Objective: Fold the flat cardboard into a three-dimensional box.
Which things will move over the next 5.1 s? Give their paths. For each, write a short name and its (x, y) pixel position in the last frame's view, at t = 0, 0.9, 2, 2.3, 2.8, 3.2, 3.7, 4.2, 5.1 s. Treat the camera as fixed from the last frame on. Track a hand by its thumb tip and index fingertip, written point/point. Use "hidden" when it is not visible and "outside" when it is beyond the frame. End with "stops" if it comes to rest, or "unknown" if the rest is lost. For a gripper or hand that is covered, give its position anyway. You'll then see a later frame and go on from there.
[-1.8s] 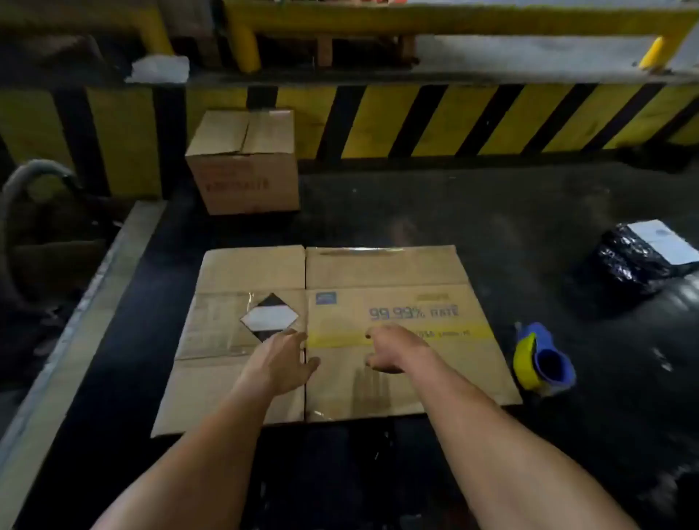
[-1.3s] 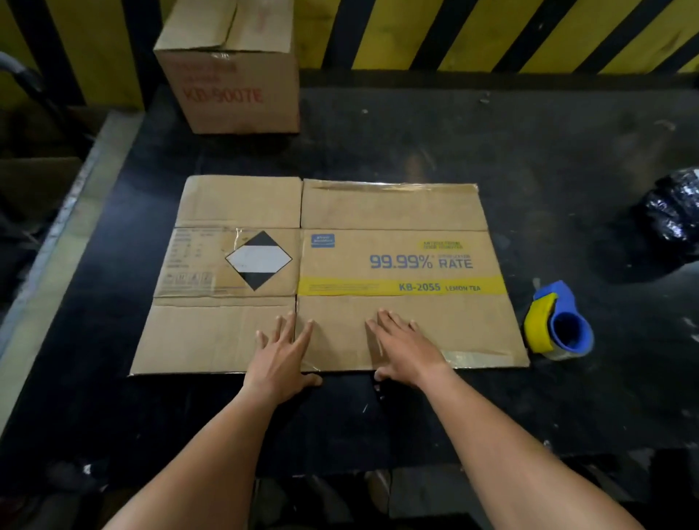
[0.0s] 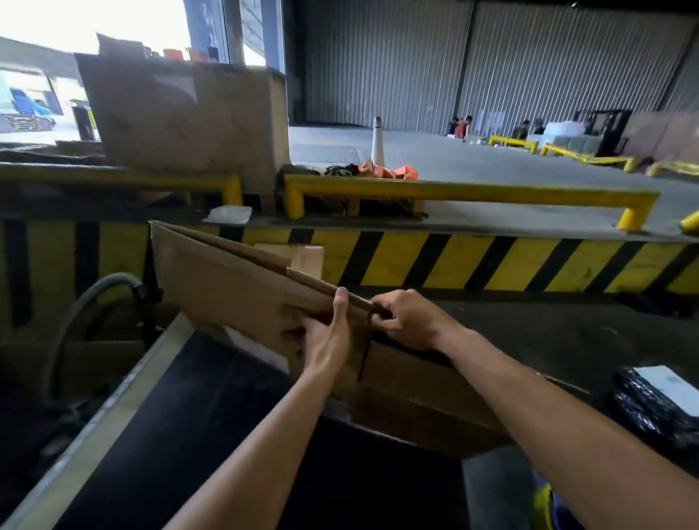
large brown cardboard box with yellow stripe: (349, 344) (359, 357) (369, 382) (365, 385) (357, 373) (351, 380) (340, 378) (345, 382) (342, 396)
left hand: (342, 289)/(305, 307) (324, 290)/(276, 278) (278, 321)/(286, 271) (273, 320)/(284, 277) (264, 321)/(278, 282) (268, 323)/(274, 305) (243, 339)/(262, 292) (263, 320)/(278, 278) (257, 326)/(265, 290)
right hand: (370, 316)/(369, 326) (363, 289)/(358, 297) (414, 293)/(415, 271) (411, 314)/(414, 275) (429, 302)/(432, 274) (428, 313)/(432, 270) (422, 309)/(424, 270) (427, 321)/(426, 278) unknown

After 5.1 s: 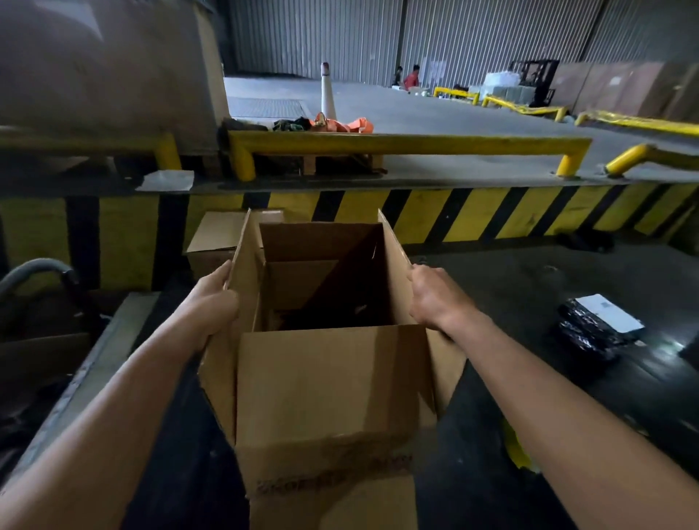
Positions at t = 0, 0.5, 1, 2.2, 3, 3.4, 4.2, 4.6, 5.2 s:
large brown cardboard box with yellow stripe: (330, 361) (324, 397) (318, 400) (319, 389) (321, 384) (326, 396) (329, 403) (328, 402) (321, 387)
left hand: (234, 302)/(236, 262) (239, 368)/(236, 319) (243, 375)/(239, 317) (243, 373)/(231, 316) (257, 373)/(245, 325) (276, 373)/(265, 330) (308, 419)/(299, 389) (308, 416)/(264, 377) (295, 387)/(253, 369)

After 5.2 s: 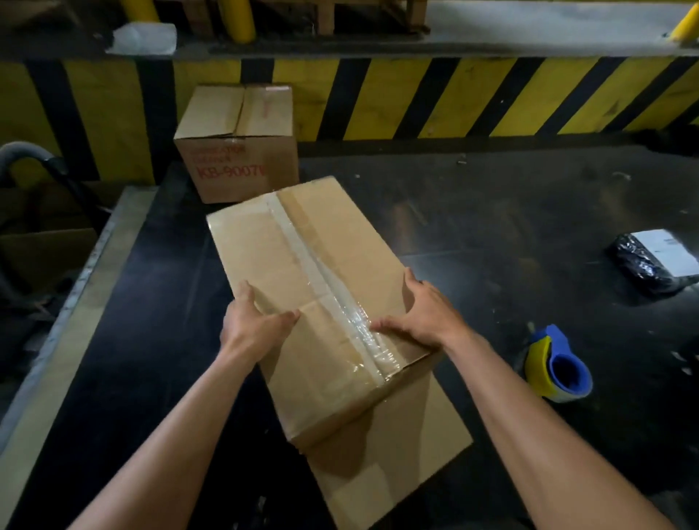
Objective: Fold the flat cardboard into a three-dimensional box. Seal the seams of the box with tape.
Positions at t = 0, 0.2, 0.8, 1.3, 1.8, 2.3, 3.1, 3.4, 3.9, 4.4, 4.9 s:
large brown cardboard box with yellow stripe: (328, 311) (324, 313) (323, 319) (319, 306) (330, 318) (335, 326) (327, 324) stops
blue and yellow tape dispenser: (557, 365) (557, 365) (557, 365) (557, 365) (557, 365) (557, 365) (560, 363) (566, 318) (412, 264) (266, 294) (253, 299)
left hand: (298, 309)/(251, 286) (303, 332)/(246, 320) (270, 274)/(235, 249) (240, 266)/(198, 251) (242, 333)/(184, 307) (336, 329)/(291, 303) (466, 332)/(448, 298) (455, 326)/(438, 294) (317, 323)/(307, 300) (216, 330)/(199, 304) (209, 332)/(209, 304)
right hand: (367, 323)/(410, 266) (372, 306)/(391, 247) (373, 340)/(434, 319) (382, 312)/(443, 295) (412, 295)/(444, 265) (435, 300)/(458, 277) (547, 383)/(549, 375) (564, 336)/(578, 348) (423, 272)/(421, 265) (249, 301)/(267, 255) (255, 298)/(251, 269)

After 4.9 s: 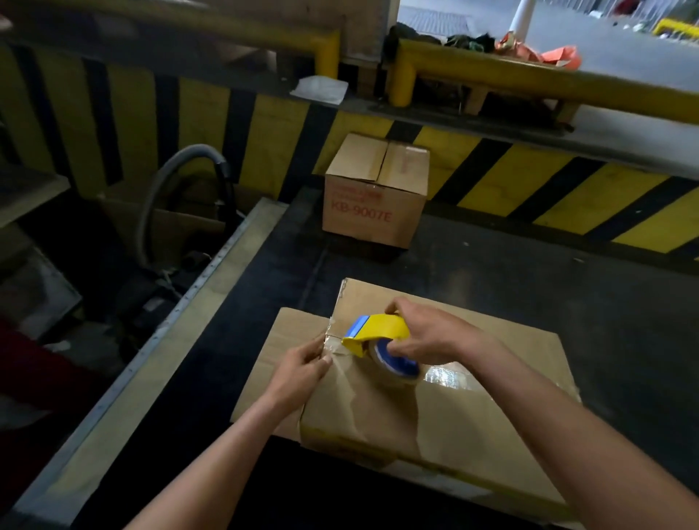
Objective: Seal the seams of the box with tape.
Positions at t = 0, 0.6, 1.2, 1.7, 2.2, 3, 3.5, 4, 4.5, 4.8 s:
blue and yellow tape dispenser: (383, 344) (390, 320) (371, 315) (368, 313) (371, 308) (383, 322) (383, 318) (381, 317) (389, 332) (393, 336)
left hand: (329, 358)/(333, 332) (327, 357)/(331, 332) (322, 301)/(341, 311) (331, 308)/(339, 308) (335, 306)/(346, 309) (319, 304)/(322, 310) (334, 309)/(329, 307) (328, 312)/(328, 304) (314, 327)/(313, 320) (318, 332)/(319, 326)
right hand: (390, 346)/(386, 315) (402, 329)/(385, 290) (381, 323)/(371, 284) (380, 321)/(369, 281) (385, 317)/(374, 276) (395, 335)/(379, 297) (393, 334)/(381, 292) (391, 332)/(377, 292) (396, 340)/(378, 308) (398, 344)/(380, 312)

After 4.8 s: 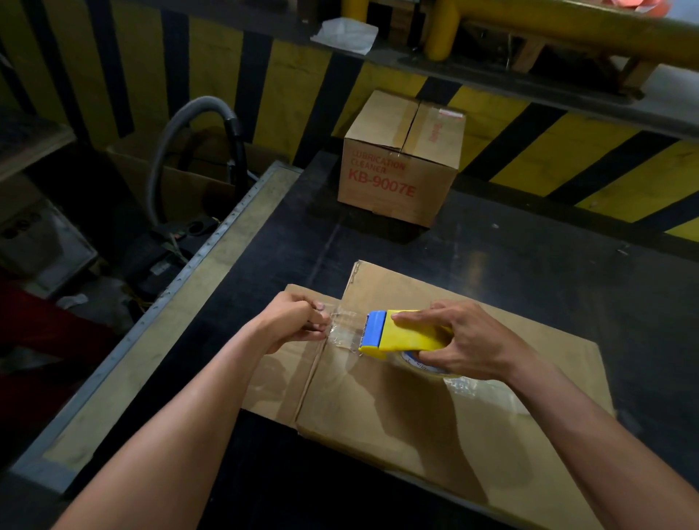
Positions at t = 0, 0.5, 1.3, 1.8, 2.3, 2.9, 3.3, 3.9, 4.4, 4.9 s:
blue and yellow tape dispenser: (406, 338) (411, 336) (412, 344) (410, 345) (407, 344) (407, 345) (410, 345) (419, 345) (454, 353) (463, 355)
left hand: (322, 322)/(324, 314) (322, 311)/(321, 304) (320, 326)/(319, 314) (322, 326)/(321, 319) (327, 328)/(327, 329) (322, 323)/(336, 313) (350, 342)/(336, 309) (359, 349)/(349, 310) (366, 348)/(353, 308) (369, 360)/(381, 317)
right hand: (412, 348)/(394, 308) (419, 352)/(405, 305) (420, 352)/(402, 312) (415, 354)/(399, 315) (412, 352)/(396, 313) (411, 353)/(396, 313) (416, 351)/(397, 313) (425, 354)/(406, 315) (460, 368)/(441, 324) (466, 367)/(447, 323)

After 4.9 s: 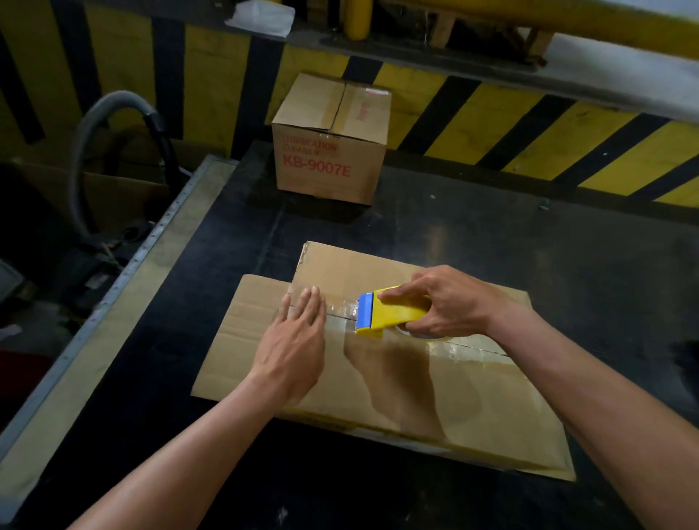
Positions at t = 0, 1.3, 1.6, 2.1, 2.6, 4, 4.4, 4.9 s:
blue and yellow tape dispenser: (394, 313) (447, 329) (458, 329) (501, 339) (509, 342) (576, 358) (581, 365) (574, 366)
left hand: (312, 333)/(320, 291) (376, 347)/(373, 305) (395, 352)/(383, 311) (400, 351)/(386, 309) (454, 364)/(432, 325) (493, 371)/(481, 335) (495, 369)/(485, 332) (518, 378)/(508, 343)
right hand: (398, 322)/(378, 286) (449, 334)/(427, 299) (463, 336)/(441, 301) (508, 347)/(482, 309) (515, 341)/(485, 310) (580, 364)/(547, 329) stops

